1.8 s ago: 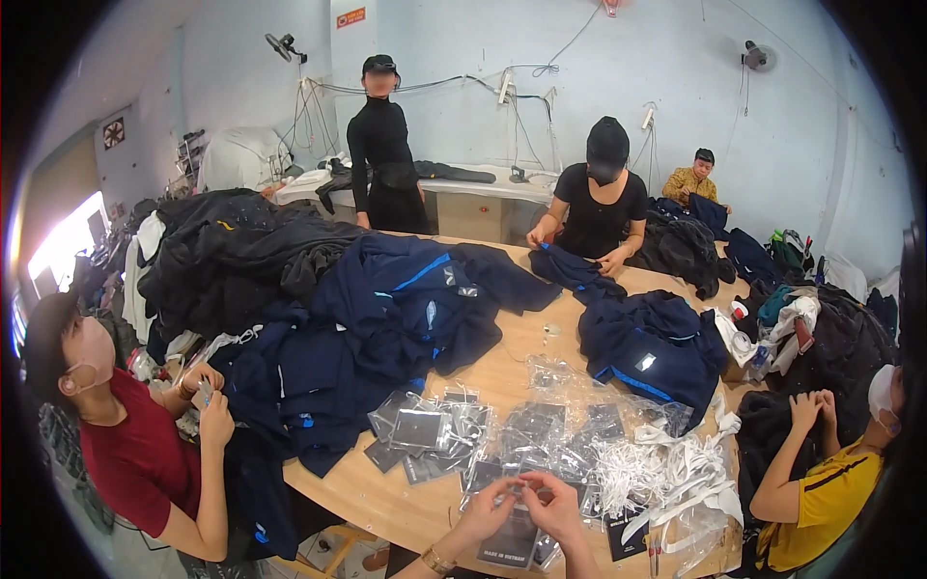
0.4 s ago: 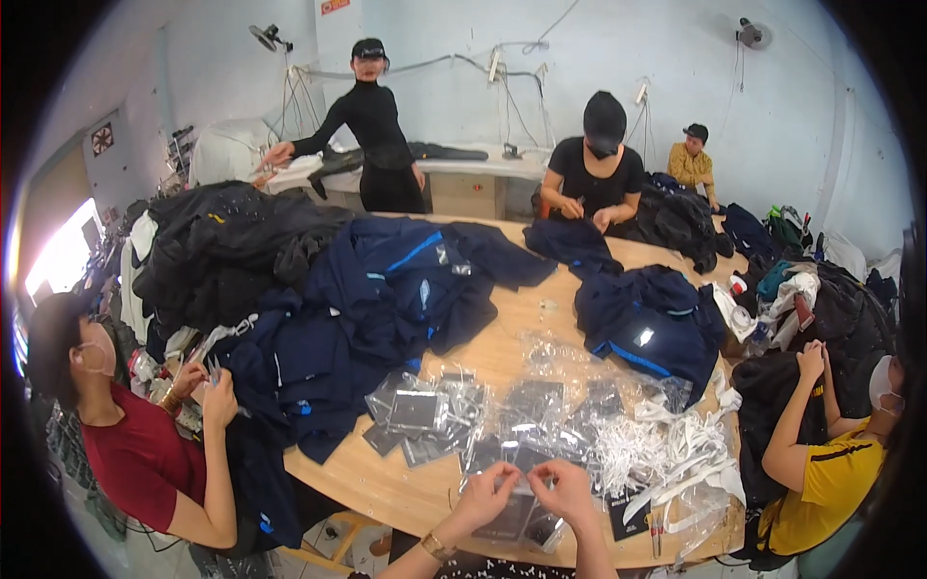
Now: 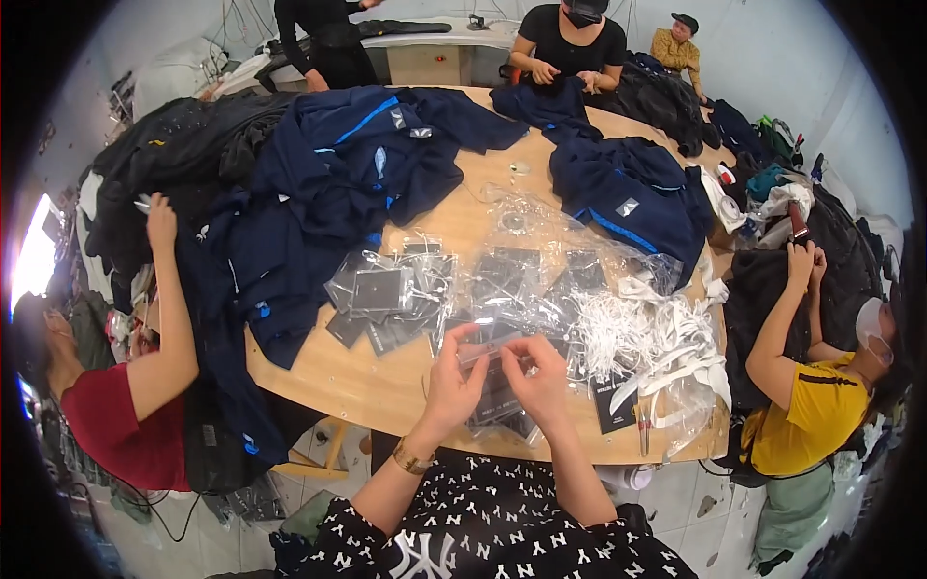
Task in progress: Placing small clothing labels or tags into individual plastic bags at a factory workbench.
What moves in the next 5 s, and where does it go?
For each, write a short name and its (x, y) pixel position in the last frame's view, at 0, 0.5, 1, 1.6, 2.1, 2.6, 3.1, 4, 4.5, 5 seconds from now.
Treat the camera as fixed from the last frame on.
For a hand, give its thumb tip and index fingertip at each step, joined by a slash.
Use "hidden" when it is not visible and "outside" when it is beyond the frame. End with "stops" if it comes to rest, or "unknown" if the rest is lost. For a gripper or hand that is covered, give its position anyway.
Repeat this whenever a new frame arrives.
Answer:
dark tag in small clear bag: (492, 352) (494, 379) (495, 396) (507, 394) (512, 397) (509, 405) (514, 400) (481, 373) (502, 360) (509, 376)
left hand: (483, 356)/(475, 332) (494, 365)/(493, 347) (498, 369)/(499, 347) (504, 357)/(514, 351) (512, 354)/(519, 352) (512, 366)/(521, 361) (515, 368)/(519, 366) (456, 340)/(461, 339) (489, 348)/(489, 349) (506, 350)/(505, 348)
right hand: (506, 352)/(510, 350) (506, 357)/(509, 352) (513, 361)/(513, 354) (524, 356)/(525, 353) (527, 349)/(528, 345) (522, 362)/(528, 356) (521, 365)/(528, 355) (526, 355)/(521, 346) (531, 341)/(527, 330) (532, 344)/(522, 334)

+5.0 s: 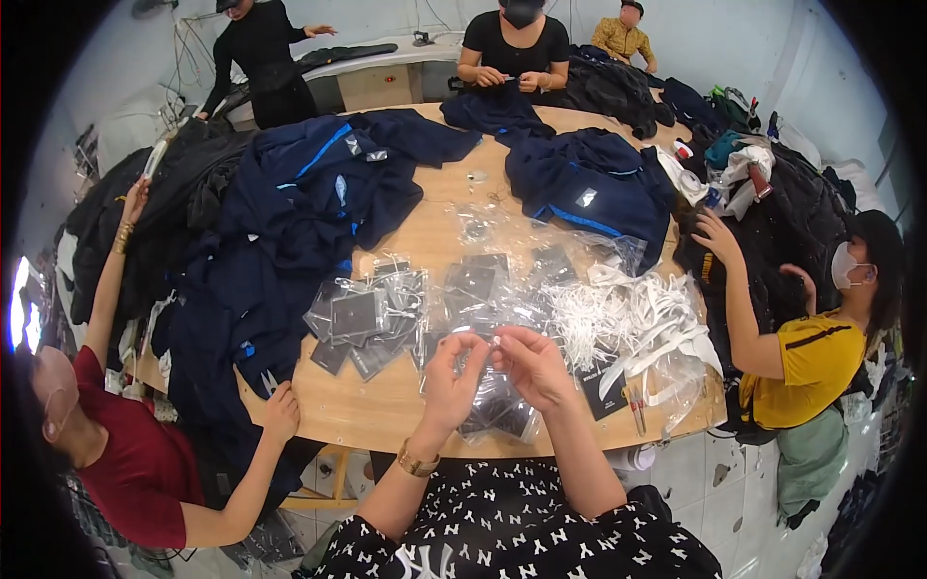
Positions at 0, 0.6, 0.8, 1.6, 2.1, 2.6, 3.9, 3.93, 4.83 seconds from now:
dark tag in small clear bag: (490, 373) (491, 378) (492, 377) (496, 373) (511, 371) (510, 371) (514, 385) (514, 385) (519, 391)
left hand: (483, 349)/(482, 347) (485, 350)/(485, 348) (488, 348)/(490, 348) (490, 341)/(498, 342) (507, 335)/(512, 337) (509, 340)/(511, 338) (512, 348)/(518, 348) (513, 349)/(519, 347) (525, 365)/(529, 361)
right hand: (507, 339)/(496, 331) (499, 345)/(496, 336) (502, 344)/(498, 335) (506, 337)/(501, 328) (521, 334)/(516, 326) (520, 338)/(519, 329) (523, 355)/(520, 341) (523, 355)/(521, 341) (532, 362)/(528, 350)

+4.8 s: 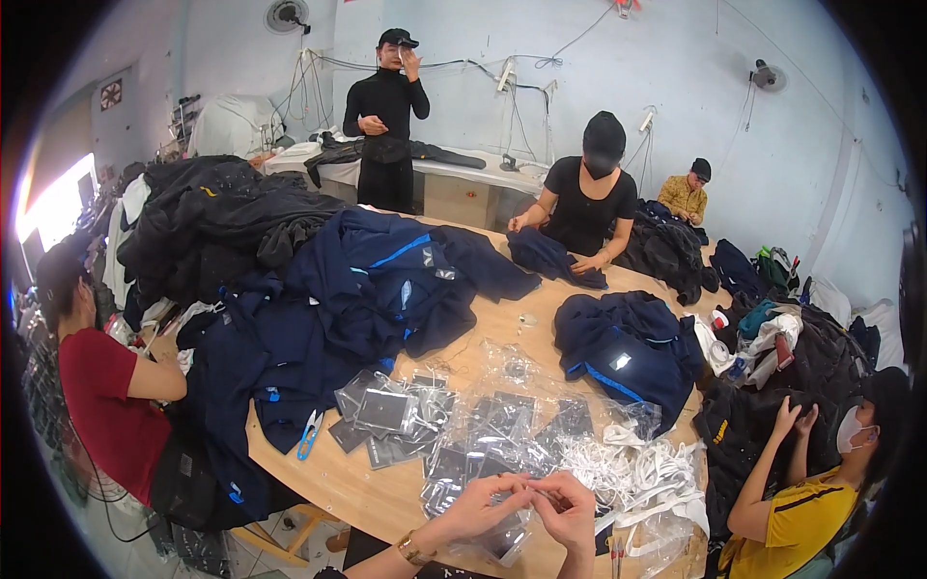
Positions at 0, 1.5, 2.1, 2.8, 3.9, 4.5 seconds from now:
dark tag in small clear bag: (514, 517) (384, 402) stops
dark tag in small clear bag: hidden hidden (523, 470) (477, 465) (467, 472) (454, 467)
left hand: (528, 496)/(532, 494) (506, 501)/(501, 473) (507, 487)/(492, 455) (459, 455)/(462, 445) (452, 455)/(451, 448) (434, 450)/(436, 441)
right hand: (534, 496)/(535, 484) (504, 500)/(506, 480) (554, 467)/(550, 466) (558, 487)/(565, 479) (546, 481)/(548, 475) (509, 486)/(516, 482)

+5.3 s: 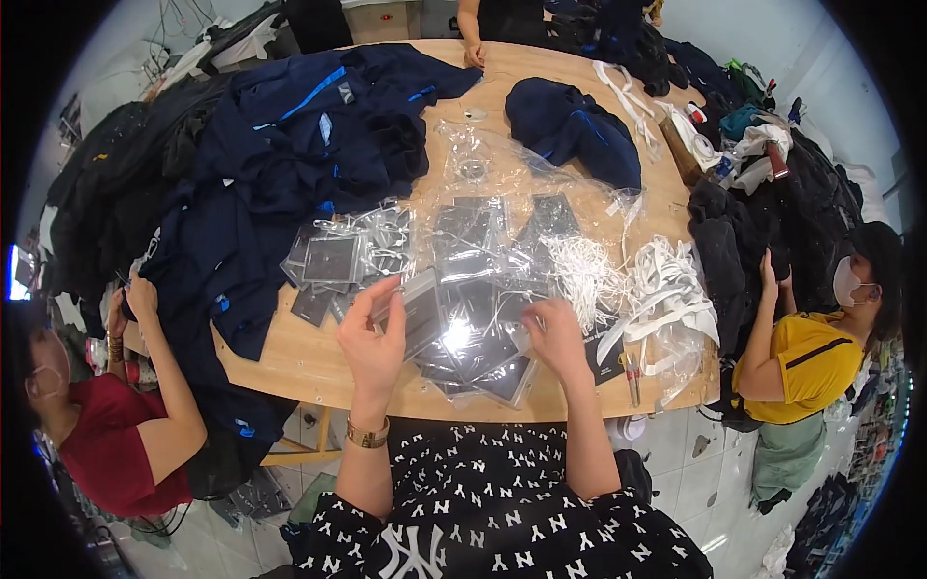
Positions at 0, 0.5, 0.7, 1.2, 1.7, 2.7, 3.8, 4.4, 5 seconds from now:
dark tag in small clear bag: (416, 316) (418, 320) (433, 326) (461, 348) (471, 348) (458, 340) (465, 338) (470, 347) (473, 353)
left hand: (397, 299)/(396, 281) (400, 302)/(396, 288) (427, 306)/(424, 294) (465, 313)/(464, 299) (459, 313)/(470, 307) (419, 302)/(423, 300) (475, 328)/(463, 307) (478, 331)/(462, 313) (483, 337)/(467, 319)
right hand: (529, 319)/(530, 313) (490, 335)/(489, 328) (486, 315)/(491, 307) (474, 317)/(482, 307) (483, 314)/(480, 304) (499, 320)/(500, 302) (507, 318)/(497, 297) (501, 326)/(492, 315) (500, 332)/(492, 324)

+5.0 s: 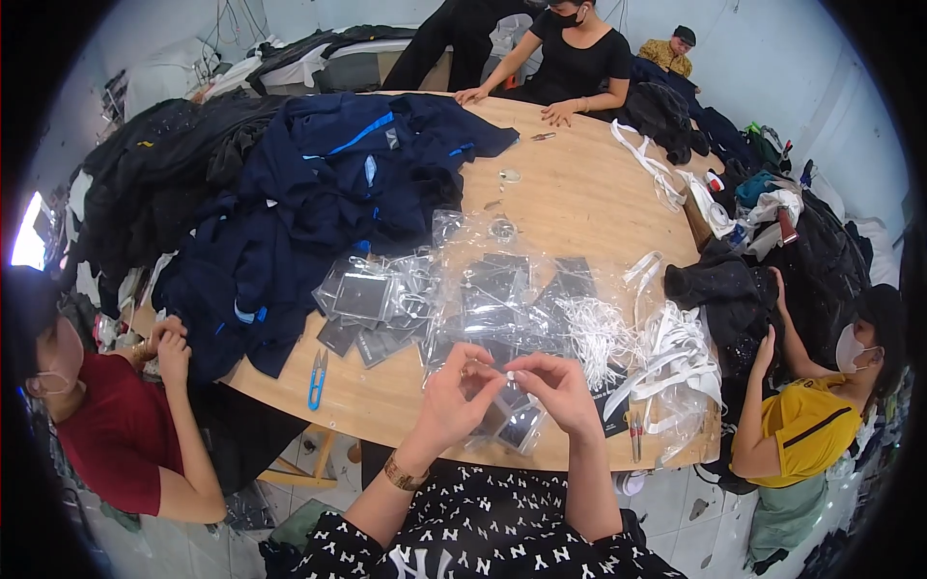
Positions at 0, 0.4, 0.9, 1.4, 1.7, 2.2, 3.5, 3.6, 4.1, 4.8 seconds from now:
dark tag in small clear bag: (490, 394) (496, 403) (497, 408) (497, 402) (502, 402) (497, 396) (371, 294) (377, 287) (377, 287) hidden
left hand: (500, 380)/(487, 362) (503, 381)/(501, 375) (509, 380)/(508, 374) (508, 373)/(508, 368) (507, 374)/(510, 370) (508, 368)/(508, 363) (428, 295)/(420, 281) (418, 303)/(400, 287) (373, 298)/(345, 311) (397, 329)/(356, 327)
right hand: (515, 378)/(508, 370) (517, 379)/(511, 370) (521, 379)/(516, 371) (521, 371)/(517, 361) (525, 373)/(519, 362) (519, 369)/(517, 358) (534, 366)/(529, 348) (549, 363)/(546, 346) (492, 380)/(489, 366) (506, 399)/(517, 368)

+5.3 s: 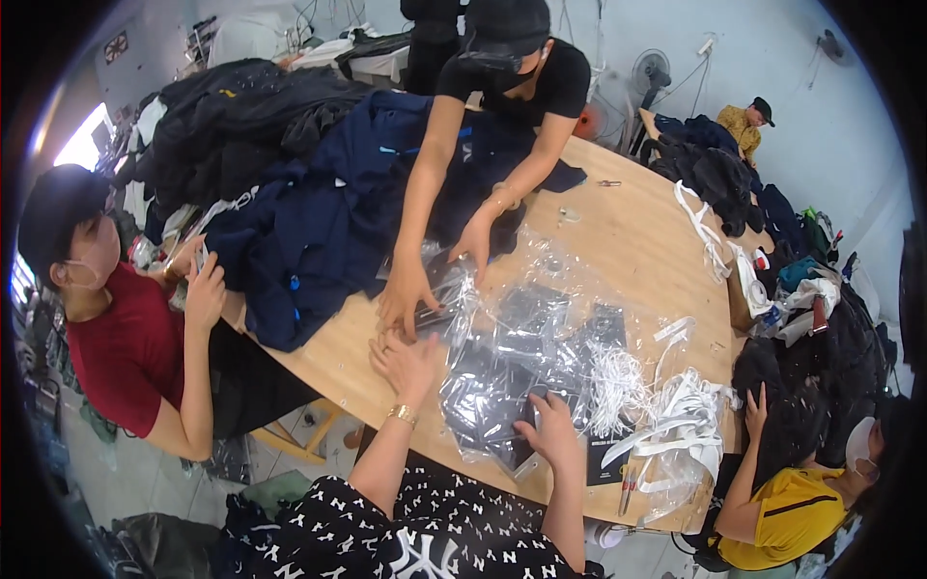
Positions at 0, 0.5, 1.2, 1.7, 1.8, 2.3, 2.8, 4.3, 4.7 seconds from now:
dark tag in small clear bag: hidden hidden (436, 279) (424, 283) (437, 244) (472, 139) hidden hidden hidden
bundle of white tag strings: (614, 388) (614, 388) (614, 388) (614, 388) (614, 388) (614, 388) (614, 388) (614, 388) (659, 394)
left hand: (434, 338)/(390, 333) (433, 288)/(411, 290) (454, 287)/(406, 263) (428, 284)/(412, 259) (428, 246)/(419, 231) (458, 146)/(423, 149) (480, 306)/(449, 270) (541, 401)/(540, 367) (549, 403)/(543, 373)
right hand: (518, 426)/(534, 397) (522, 429)/(537, 399) (526, 423)/(540, 395) (520, 424)/(536, 397) (521, 423)/(536, 395) (513, 426)/(527, 401) (520, 419)/(533, 393) (578, 374)/(587, 363) (616, 375)/(623, 378)

